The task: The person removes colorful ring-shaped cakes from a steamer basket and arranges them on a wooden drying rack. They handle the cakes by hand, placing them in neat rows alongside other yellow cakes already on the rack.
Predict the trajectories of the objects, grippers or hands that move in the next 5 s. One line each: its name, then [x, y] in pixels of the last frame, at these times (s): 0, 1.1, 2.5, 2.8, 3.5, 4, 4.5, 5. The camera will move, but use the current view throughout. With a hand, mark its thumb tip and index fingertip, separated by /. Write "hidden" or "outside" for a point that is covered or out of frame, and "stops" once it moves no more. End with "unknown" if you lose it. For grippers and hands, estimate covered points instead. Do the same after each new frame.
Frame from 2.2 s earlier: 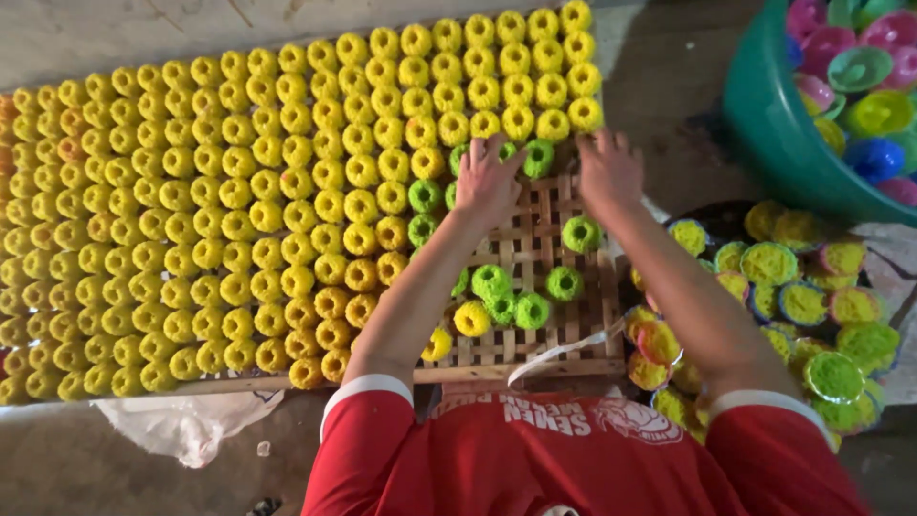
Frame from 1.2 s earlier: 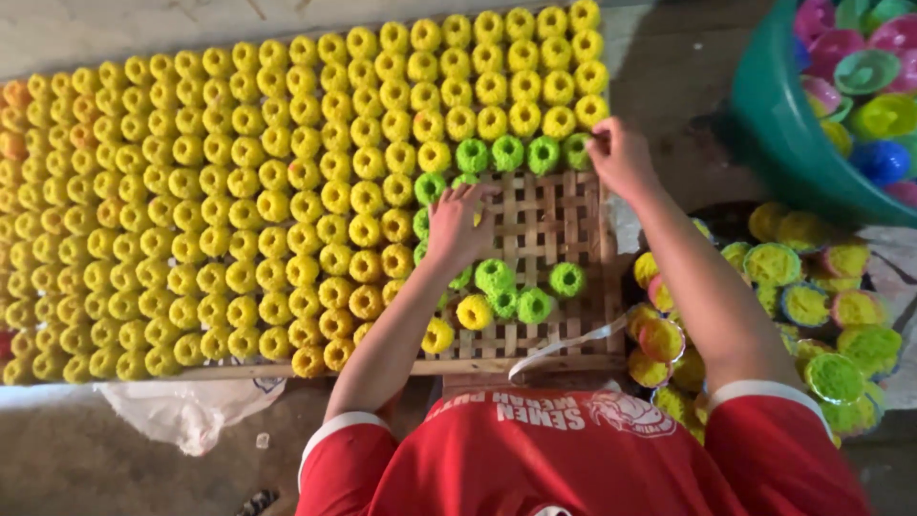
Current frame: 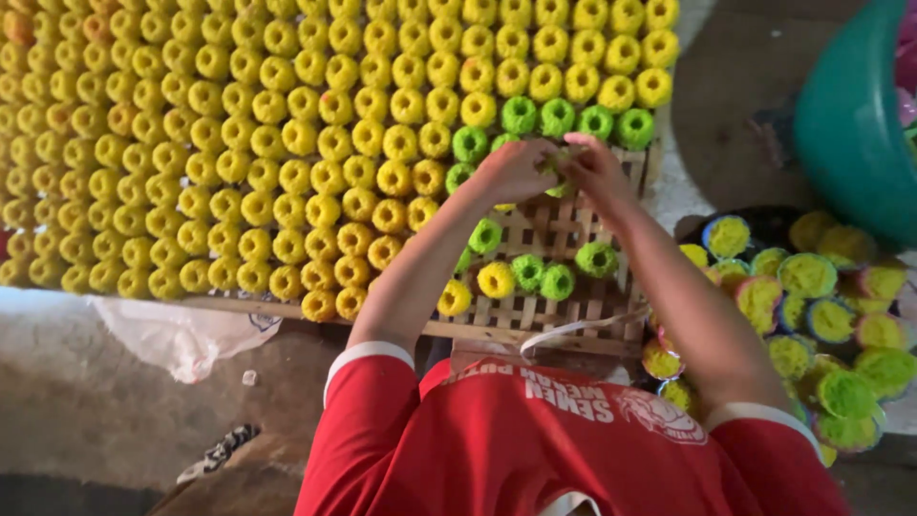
green ring cake: [556, 175] [537, 149] stops
green ring cake: [596, 259] [578, 260] [575, 152] stops
green ring cake: [556, 281] [556, 281] [588, 185] [596, 153] [616, 157] stops
green ring cake: [527, 271] [527, 271] [527, 271] [527, 271] [527, 271] [537, 259] [532, 252] [536, 248]
green ring cake: [484, 236] [484, 236] [484, 236] [484, 236] [484, 236] [502, 226] [503, 214] [492, 219]
left hand: [550, 177]/[553, 150] [515, 242]/[523, 219] [491, 249]/[488, 231] [484, 248]/[486, 227] [477, 261]/[486, 243] [499, 225]/[508, 206] [498, 204]/[498, 194] [472, 262]/[479, 249]
right hand: [564, 164]/[564, 142] [582, 257]/[587, 233] [585, 188]/[597, 173] [605, 152]/[627, 131] [568, 281]/[565, 264] [545, 257]/[545, 250] [541, 268]/[542, 257] [544, 242]/[559, 229]

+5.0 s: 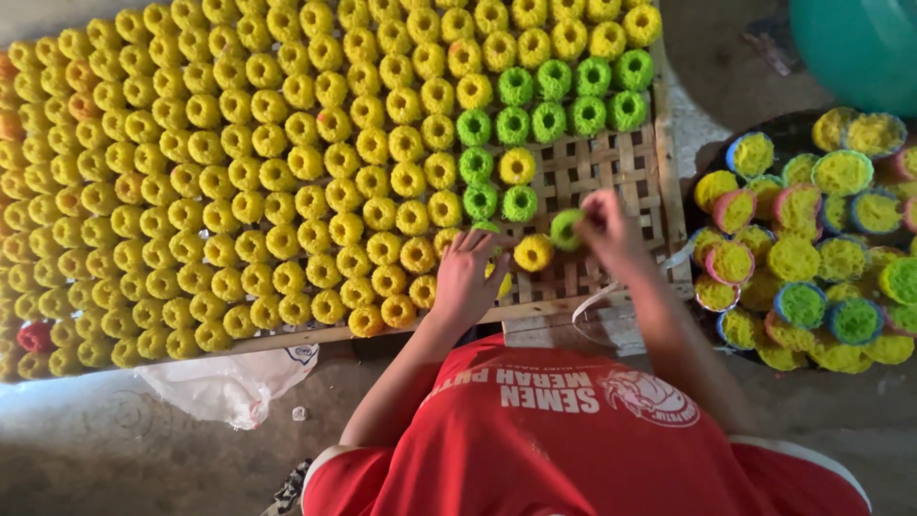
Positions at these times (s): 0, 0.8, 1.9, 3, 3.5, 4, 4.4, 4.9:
green ring cake: [569, 229] [559, 168] stops
blue plastic mold: [800, 307] [800, 307] [800, 307] [682, 212] [598, 193] hidden hidden hidden
blue plastic mold: [854, 320] [854, 320] [854, 320] [765, 260] [650, 227] hidden hidden hidden
yellow plastic mold: hidden hidden [888, 300] [888, 300] [888, 300] [888, 300] [870, 290] [768, 262]
yellow plastic mold: hidden hidden outside outside outside outside [910, 260] [754, 215]
left hand: [507, 258]/[511, 243] [484, 264]/[486, 250] [538, 253]/[541, 238] [688, 247]/[673, 179] [598, 218]/[593, 166] outside [901, 315]/outside [813, 301]/[843, 239]
right hand: [573, 220]/[584, 203] [557, 247]/[565, 221] [573, 259]/[589, 223] [742, 288]/[773, 234] [637, 253]/[657, 215] outside outside [905, 254]/outside

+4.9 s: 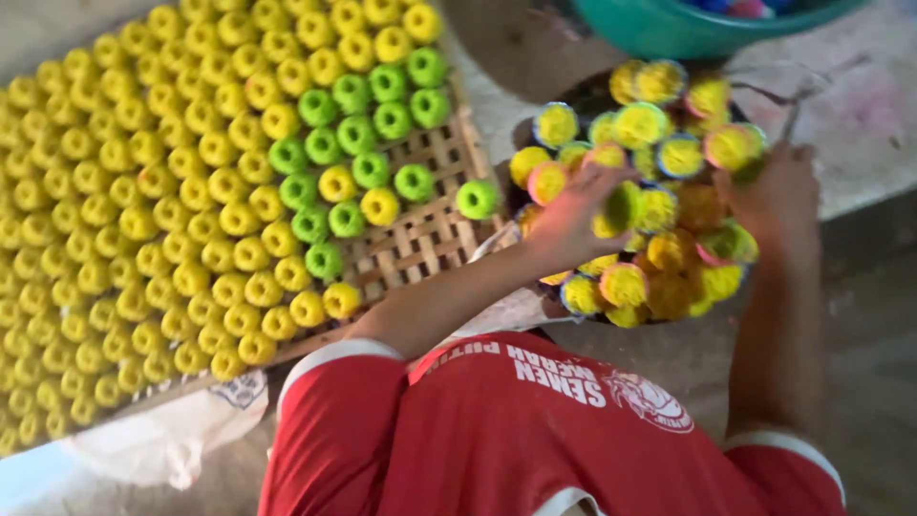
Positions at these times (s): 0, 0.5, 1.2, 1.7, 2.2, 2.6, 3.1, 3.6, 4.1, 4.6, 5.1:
green ring cake: [414, 182] [414, 182] [414, 182] [414, 182] [414, 182] [423, 172] [433, 160] [420, 154] stops
green ring cake: [477, 199] [477, 199] [477, 199] [477, 199] [477, 199] [461, 169] [466, 148] [455, 139] stops
green ring cake: hidden hidden hidden [437, 243] [437, 243] [437, 243] [437, 243] [437, 243] [432, 232] [441, 212] [402, 226]
green ring cake: hidden hidden hidden [496, 200] [496, 200] [496, 200] [496, 200] [496, 200] [488, 192] [479, 183] [473, 175]
yellow plastic mold: [616, 209] [451, 238] [458, 240] [467, 238] hidden hidden hidden hidden hidden hidden hidden
yellow plastic mold: [603, 168] [476, 161] [524, 209] hidden hidden hidden hidden hidden hidden hidden hidden
left hand: [623, 240]/[628, 178] [460, 262]/[435, 233] [461, 265]/[440, 219] [484, 266]/[445, 210] [413, 218]/[401, 191] [452, 188]/[439, 158] [423, 151]/[419, 135] [386, 260]/[384, 251] [427, 246]/[437, 208] [445, 219]/[440, 193] [417, 240]/[415, 219]
right hand: [712, 175]/[770, 158] [465, 174]/[477, 138] [518, 208]/[499, 181] [546, 164]/[508, 136] [589, 35]/[575, 27] [475, 177]/[475, 142] [474, 136]/[486, 110] [518, 161]/[508, 143] [491, 188]/[492, 168] [479, 184]/[489, 159] [482, 194]/[482, 170]

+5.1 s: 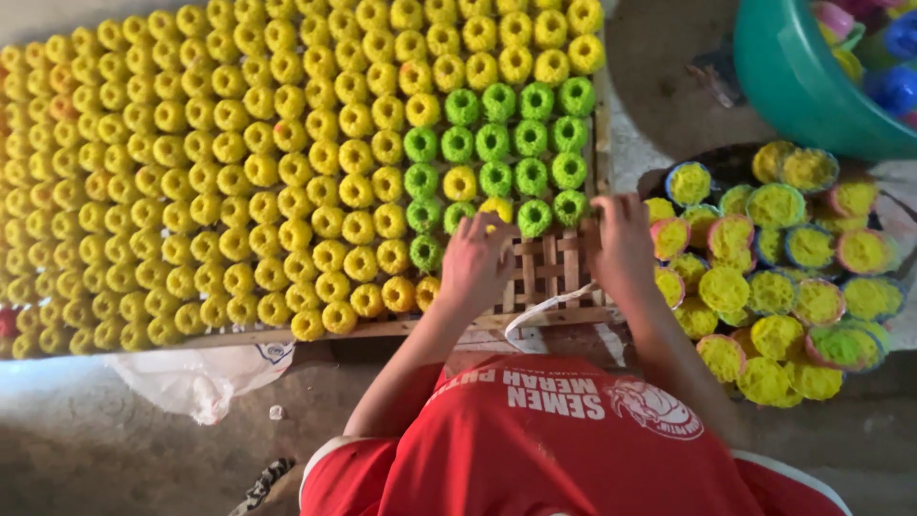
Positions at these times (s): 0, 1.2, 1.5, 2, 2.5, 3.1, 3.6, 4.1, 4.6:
green ring cake: hidden hidden hidden hidden hidden [477, 302] [477, 302] [486, 284] [468, 254]
yellow ring cake: hidden hidden hidden hidden hidden hidden [498, 268] [498, 268] [504, 250]
pink plastic mold: hidden hidden hidden [790, 368] [486, 287] [513, 277] hidden hidden hidden
pink plastic mold: hidden [910, 341] [910, 341] [910, 341] [644, 266] [522, 300] [590, 286] hidden hidden
left hand: [508, 250]/[512, 229] [505, 303]/[530, 271] [609, 351]/[626, 321] [693, 341]/[721, 334] [490, 281]/[474, 255] [519, 265]/[529, 239] [566, 293]/[583, 198] [486, 282]/[480, 251] [468, 255]/[457, 233]
right hand: [585, 224]/[593, 202] [605, 291]/[622, 249] [773, 336]/[829, 295] [765, 375]/[784, 327] [626, 263]/[644, 215] [562, 287]/[575, 218] [571, 295]/[587, 227] [773, 122]/[776, 89] [534, 237]/[515, 224]

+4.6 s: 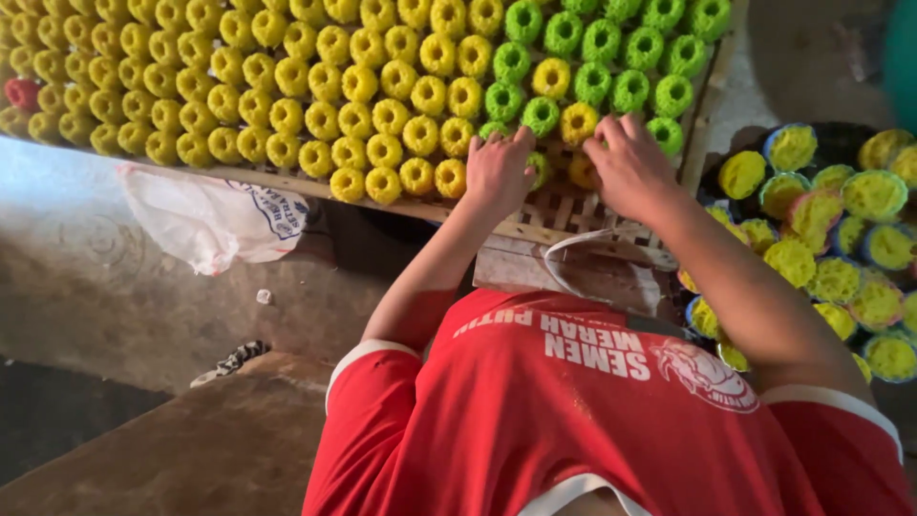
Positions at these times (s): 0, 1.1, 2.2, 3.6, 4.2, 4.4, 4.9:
yellow ring cake: hidden hidden hidden [579, 184] [583, 204] [555, 200] [541, 203]
yellow ring cake: hidden hidden [684, 173] [661, 201] [623, 193] [608, 181] [621, 181]
pink plastic mold: hidden [731, 222] [574, 188] hidden hidden hidden hidden
left hand: [532, 172]/[527, 144] [621, 206]/[636, 193] [577, 199]/[577, 157] [550, 206]/[544, 178] [577, 208]/[562, 181] [544, 205]/[537, 180] [478, 243]/[499, 208]
right hand: [608, 170]/[592, 152] [714, 228]/[744, 196] [681, 207]/[696, 173] [837, 114]/[862, 91] [620, 192]/[636, 166] [599, 176]/[622, 153] [558, 220]/[568, 201]

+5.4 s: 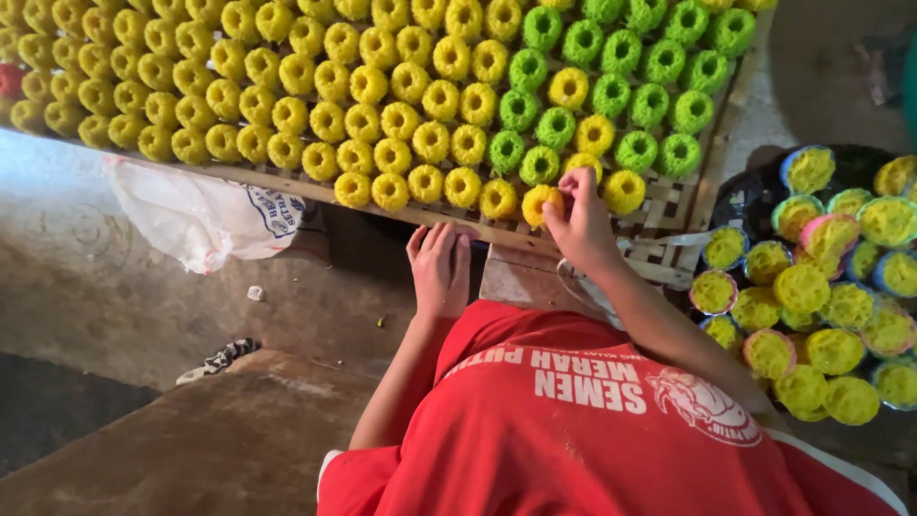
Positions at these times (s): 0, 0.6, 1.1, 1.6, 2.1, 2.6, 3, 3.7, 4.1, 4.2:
yellow ring cake: hidden hidden hidden [587, 250] [592, 240] [599, 227] stops
blue plastic mold: [807, 169] [807, 169] [791, 163] [579, 252] [567, 233] outside hidden hidden hidden hidden
pink plastic mold: hidden [848, 248] [848, 248] [848, 248] [848, 248] [848, 248] [778, 248] [673, 206] hidden hidden
left hand: [466, 236]/[475, 236] [551, 252]/[562, 240] [677, 234]/[696, 219] [573, 233]/[588, 212] [571, 252]/[581, 194] [613, 232]/[627, 178] [600, 280]/[623, 250] [543, 300]/[565, 277] [591, 259]/[607, 237] [611, 266]/[628, 250]
right hand: [543, 201]/[562, 181] [600, 299]/[592, 269] [748, 178]/[813, 125] [638, 262]/[642, 214] [628, 294]/[630, 260] outside [786, 250]/[766, 231] [654, 233]/[690, 206] [836, 146]/[880, 127] [689, 195]/[701, 181]

